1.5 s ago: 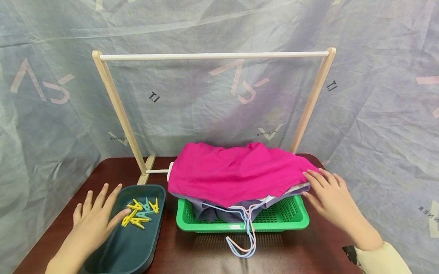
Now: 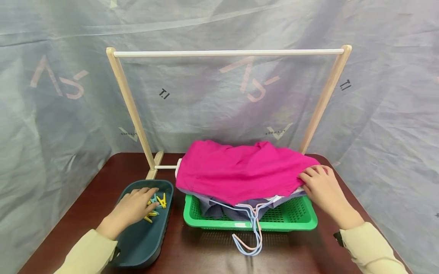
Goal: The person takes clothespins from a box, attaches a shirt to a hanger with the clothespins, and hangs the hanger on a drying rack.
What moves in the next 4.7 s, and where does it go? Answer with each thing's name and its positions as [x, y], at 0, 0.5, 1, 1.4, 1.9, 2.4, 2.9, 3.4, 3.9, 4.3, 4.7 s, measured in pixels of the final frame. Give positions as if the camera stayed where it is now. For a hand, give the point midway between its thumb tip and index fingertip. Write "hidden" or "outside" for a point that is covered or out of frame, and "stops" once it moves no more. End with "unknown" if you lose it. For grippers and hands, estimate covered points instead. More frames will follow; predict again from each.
magenta T-shirt: [244, 170] [243, 169] [243, 168] [243, 168] [243, 166] [242, 164] [242, 162] [242, 162] [241, 159] stops
light blue wire hanger: [252, 213] [252, 213] [253, 213] [253, 209] [254, 205] [254, 197] [254, 189] [254, 188] [254, 177] [252, 165] [252, 151]
yellow clothespin: [162, 201] [162, 201] [163, 201] [163, 202] [163, 203] [164, 202] [164, 201] [163, 202] [161, 199] [155, 189] [154, 171]
left hand: [158, 199] [161, 196] [162, 197] [162, 198] [162, 198] [161, 199] [159, 198] [158, 199] [157, 201] [152, 192] [151, 174]
right hand: [301, 182] [303, 181] [305, 179] [309, 173] [311, 170] [312, 168] [314, 166] [313, 165] [313, 163] [312, 162] [311, 161]

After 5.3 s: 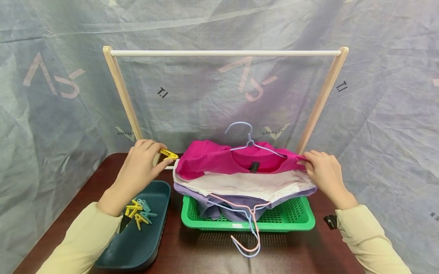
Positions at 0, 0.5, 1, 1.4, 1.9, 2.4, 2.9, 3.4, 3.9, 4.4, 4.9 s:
yellow clothespin: [169, 155] [184, 152] [192, 153] [196, 157] [197, 156] [201, 155] [202, 156] stops
left hand: [168, 158] [182, 154] [191, 153] [195, 155] [197, 154] [201, 153] [201, 154] [202, 157] [203, 158] [201, 158] [189, 161]

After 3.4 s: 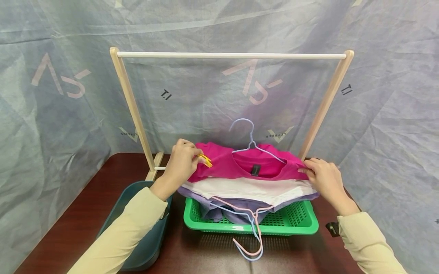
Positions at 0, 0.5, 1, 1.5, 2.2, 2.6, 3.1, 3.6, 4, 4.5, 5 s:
left hand: [205, 158] [207, 160] [204, 159] [192, 163] [165, 175] [162, 190] [160, 206] [157, 218] stops

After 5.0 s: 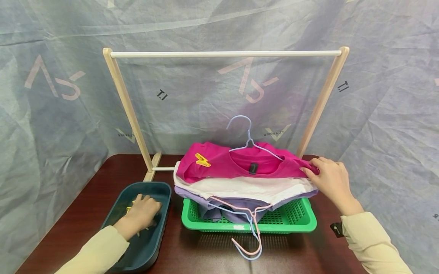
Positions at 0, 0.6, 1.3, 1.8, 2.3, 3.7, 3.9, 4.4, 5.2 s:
magenta T-shirt: [241, 162] [242, 162] [241, 162] [241, 162] [241, 162] [244, 162] [249, 161] [266, 163] [235, 163]
light blue clothespin: hidden hidden [154, 191] [158, 175] [170, 162] [231, 159] [240, 160] [256, 160] [285, 159]
left hand: [156, 220] [158, 210] [158, 193] [164, 175] [174, 164] [236, 161] [245, 163] [261, 164] [288, 161]

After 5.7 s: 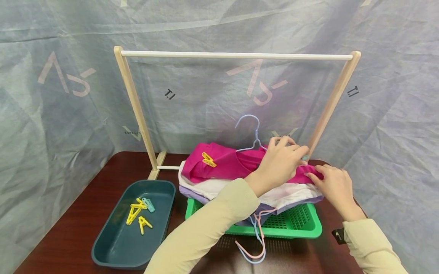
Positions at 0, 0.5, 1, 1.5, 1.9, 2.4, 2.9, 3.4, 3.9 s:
magenta T-shirt: [244, 164] [244, 164] [245, 164] [244, 164] [244, 165] [244, 165] [243, 165] [236, 164] [230, 160]
light blue clothespin: [304, 158] [303, 160] [300, 161] [297, 163] [297, 166] [298, 163] [296, 165] stops
left hand: [302, 158] [302, 159] [300, 160] [299, 162] [298, 165] [299, 167] [292, 163] [282, 165] [269, 173]

